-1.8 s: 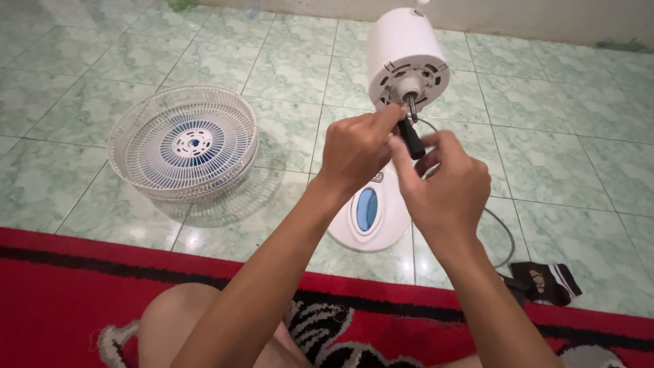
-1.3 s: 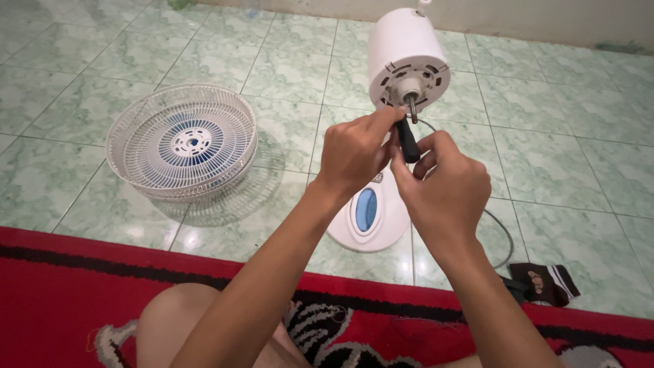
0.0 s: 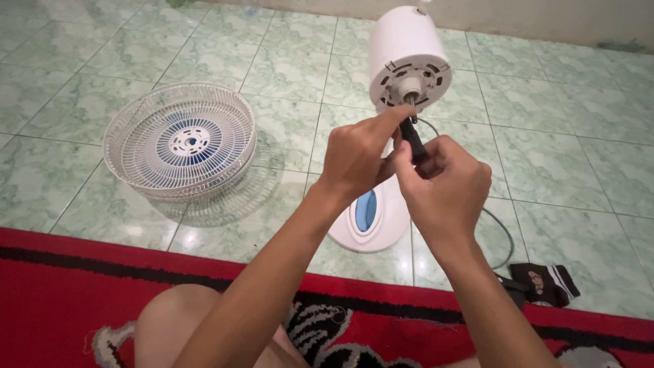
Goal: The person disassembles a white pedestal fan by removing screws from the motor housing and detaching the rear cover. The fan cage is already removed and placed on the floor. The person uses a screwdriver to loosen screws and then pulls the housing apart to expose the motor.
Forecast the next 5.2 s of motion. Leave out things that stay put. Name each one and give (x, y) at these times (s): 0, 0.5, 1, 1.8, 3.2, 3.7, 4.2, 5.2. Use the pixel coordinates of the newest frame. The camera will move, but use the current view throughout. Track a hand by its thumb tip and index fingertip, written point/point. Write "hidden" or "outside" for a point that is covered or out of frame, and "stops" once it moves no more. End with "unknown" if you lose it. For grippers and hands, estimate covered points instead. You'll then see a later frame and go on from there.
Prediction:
left hand: (404, 140)/(408, 111) (411, 126)/(399, 119) (407, 131)/(395, 118) (413, 128)/(391, 119) (422, 129)/(395, 128) (398, 141)/(409, 113) (402, 132)/(404, 110) (401, 130)/(398, 118)
right hand: (402, 146)/(417, 165) (415, 138)/(419, 166) (404, 144)/(406, 169) (409, 141)/(409, 169) (405, 143)/(408, 177) (401, 148)/(422, 171) (410, 144)/(410, 172) (412, 145)/(403, 173)

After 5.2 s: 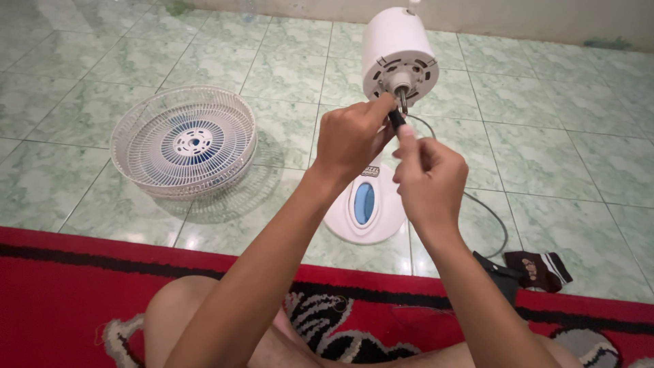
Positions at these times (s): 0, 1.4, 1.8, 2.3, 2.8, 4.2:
black-handled screwdriver: (396, 121) (405, 128) (410, 127) (468, 183) (466, 250) (424, 240)
small metal screw: hidden (380, 83) (381, 87) (382, 179) (427, 238) hidden
left hand: (393, 120)/(389, 108) (382, 87)/(373, 85) (388, 89)/(373, 89) (393, 174)/(382, 171) (425, 239)/(423, 238) (413, 223)/(422, 233)
right hand: (402, 132)/(396, 159) (420, 149)/(401, 167) (428, 150)/(406, 172) (500, 209)/(472, 218) (484, 259)/(467, 271) (436, 255)/(426, 264)

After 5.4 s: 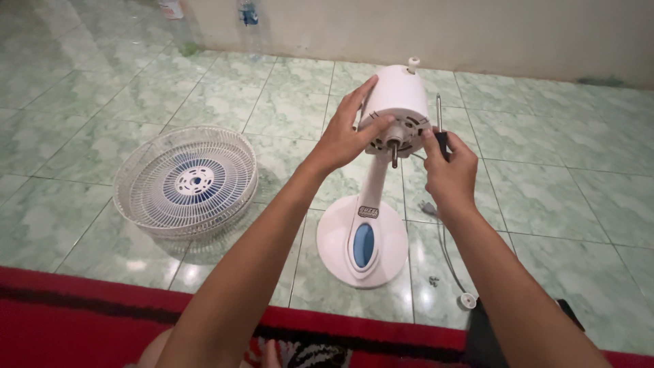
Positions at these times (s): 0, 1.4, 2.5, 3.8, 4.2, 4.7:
black-handled screwdriver: (441, 138) (447, 153) (416, 199) (416, 189) (413, 191) (406, 197)
white pedestal fan: (378, 172) (365, 185) (343, 209) stops
left hand: (390, 121)/(373, 78) (372, 182)/(366, 165) (301, 116)/(317, 115) (379, 199)/(388, 180) (370, 190)/(379, 167) (388, 200)/(388, 191)
right hand: (424, 131)/(422, 137) (438, 152)/(424, 159) (410, 205)/(407, 183) (427, 198)/(409, 176) (420, 199)/(409, 182) (417, 201)/(403, 188)

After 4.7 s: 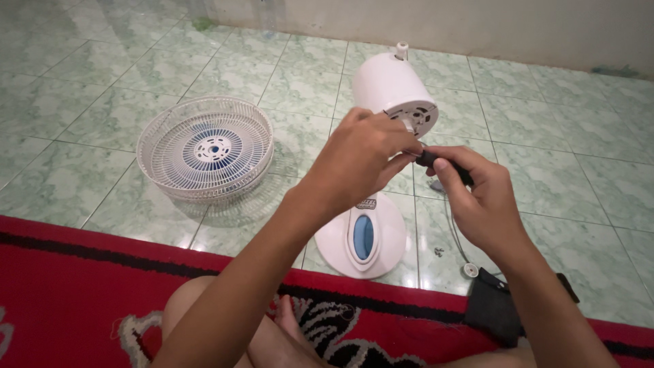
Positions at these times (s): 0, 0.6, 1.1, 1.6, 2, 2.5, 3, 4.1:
black-handled screwdriver: (429, 159) (433, 151) (429, 154) (418, 154) (409, 150) (404, 150) (432, 139) (395, 40)
white pedestal fan: (375, 165) (375, 165) (375, 165) (373, 165) (369, 163) (370, 160) (371, 160) (362, 155)
left hand: (414, 161)/(414, 153) (401, 138)/(408, 86) (381, 75)/(402, 42) (402, 78)/(414, 68) (403, 77)/(413, 67) (403, 81)/(413, 69) (401, 81)/(412, 69) (398, 96)/(391, 97)
right hand: (438, 164)/(425, 154) (436, 159)/(432, 147) (428, 160)/(428, 138) (424, 158)/(417, 141) (413, 159)/(407, 138) (406, 158)/(400, 137) (432, 141)/(425, 122) (392, 39)/outside

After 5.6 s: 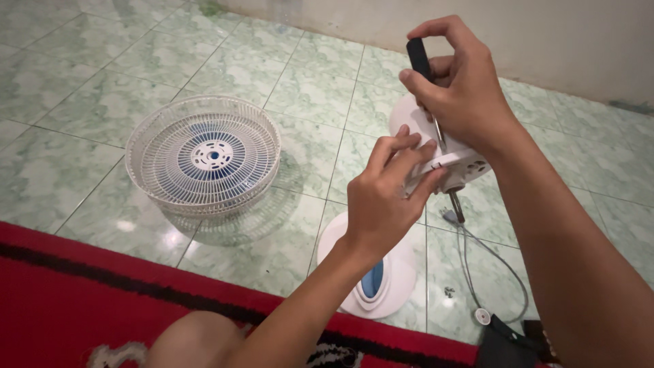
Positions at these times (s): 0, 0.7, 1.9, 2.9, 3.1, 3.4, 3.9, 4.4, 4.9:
black-handled screwdriver: (426, 87) (434, 75) (433, 79) (431, 79) (429, 76) (433, 76) (445, 85) (515, 90) (548, 94)
white pedestal fan: (396, 204) (402, 205) (402, 205) (406, 205) (405, 206) (407, 207) (409, 209) (413, 208) (422, 211)
left hand: (440, 171)/(434, 145) (442, 169)/(436, 142) (441, 172)/(433, 148) (434, 173)/(431, 148) (433, 172)/(430, 147) (434, 173)/(431, 148) (432, 177)/(434, 139) (430, 178)/(433, 137) (445, 180)/(460, 146)
right hand: (407, 79)/(416, 40) (411, 64)/(422, 35) (415, 74)/(428, 30) (411, 87)/(430, 29) (410, 84)/(428, 26) (414, 84)/(432, 26) (424, 94)/(452, 36) (522, 61)/(574, 18) (568, 68)/(614, 38)

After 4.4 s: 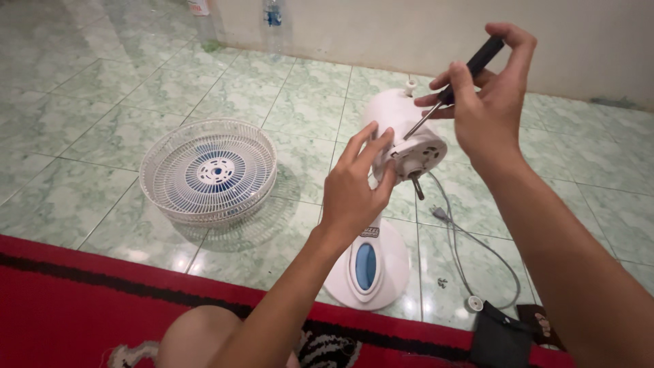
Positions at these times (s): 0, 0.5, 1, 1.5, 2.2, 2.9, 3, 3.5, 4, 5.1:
black-handled screwdriver: (453, 88) (485, 90) (490, 102) (473, 108) (444, 102) (432, 106) (436, 108) (458, 103) (498, 105) (513, 124)
white pedestal fan: (381, 192) (387, 193) (413, 189) (420, 186) (429, 182) (427, 184) (427, 183) (419, 186) (411, 190) (397, 200)
left hand: (393, 166)/(391, 131) (405, 167)/(412, 136) (438, 152)/(438, 128) (443, 156)/(446, 137) (450, 154)/(453, 139) (447, 159)/(453, 143) (448, 161)/(455, 141) (443, 163)/(451, 142) (444, 159)/(446, 136) (422, 163)/(439, 145)
right hand: (453, 64)/(486, 28) (496, 67)/(529, 42) (501, 79)/(526, 66) (482, 83)/(499, 69) (441, 81)/(444, 74) (433, 83)/(432, 77) (438, 83)/(437, 76) (451, 85)/(466, 70) (494, 85)/(529, 71) (512, 100)/(531, 88)

